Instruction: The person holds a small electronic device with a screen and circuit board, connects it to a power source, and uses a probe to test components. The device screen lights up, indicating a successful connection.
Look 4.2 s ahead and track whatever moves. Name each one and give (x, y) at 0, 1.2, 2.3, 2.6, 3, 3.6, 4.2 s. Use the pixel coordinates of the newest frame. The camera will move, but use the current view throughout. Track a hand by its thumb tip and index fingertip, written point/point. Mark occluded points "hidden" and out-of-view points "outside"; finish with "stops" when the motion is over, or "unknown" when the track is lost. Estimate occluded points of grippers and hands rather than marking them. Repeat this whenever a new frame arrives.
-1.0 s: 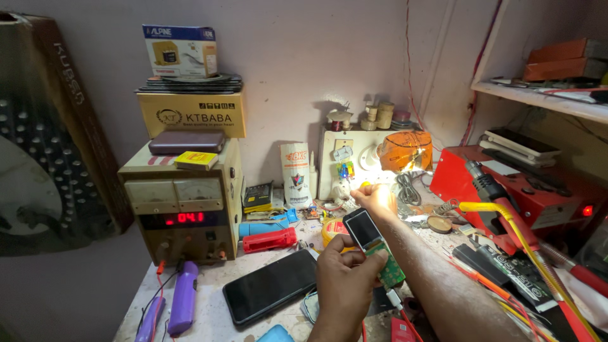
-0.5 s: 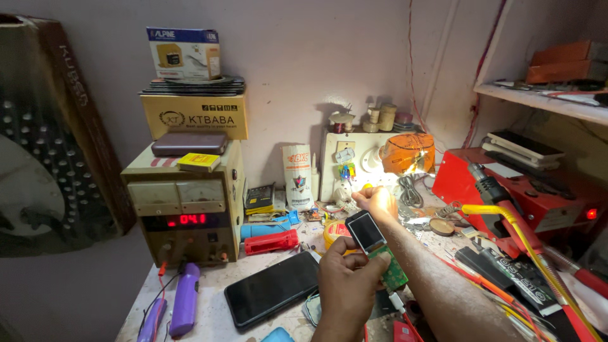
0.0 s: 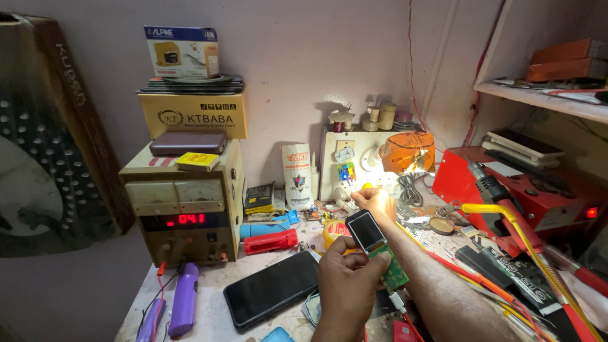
right hand: (353, 195)/(358, 196) (350, 182)/(352, 188) (357, 194)/(359, 199) stops

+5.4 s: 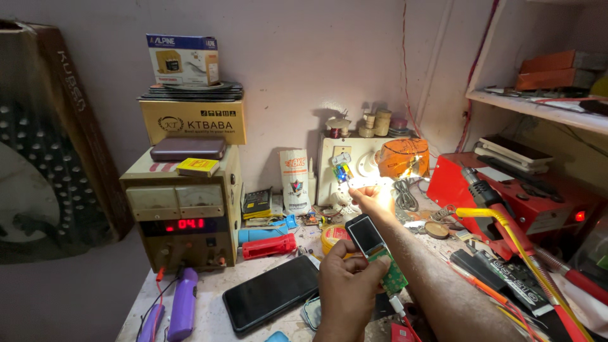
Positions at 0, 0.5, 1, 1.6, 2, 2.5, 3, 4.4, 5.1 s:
right hand: (351, 191)/(352, 196) (351, 192)/(353, 196) (351, 189)/(352, 195) (355, 198)/(355, 200) (354, 203)/(354, 205) (361, 203)/(361, 207) (354, 199)/(357, 204) (351, 189)/(352, 193) (353, 196)/(353, 199)

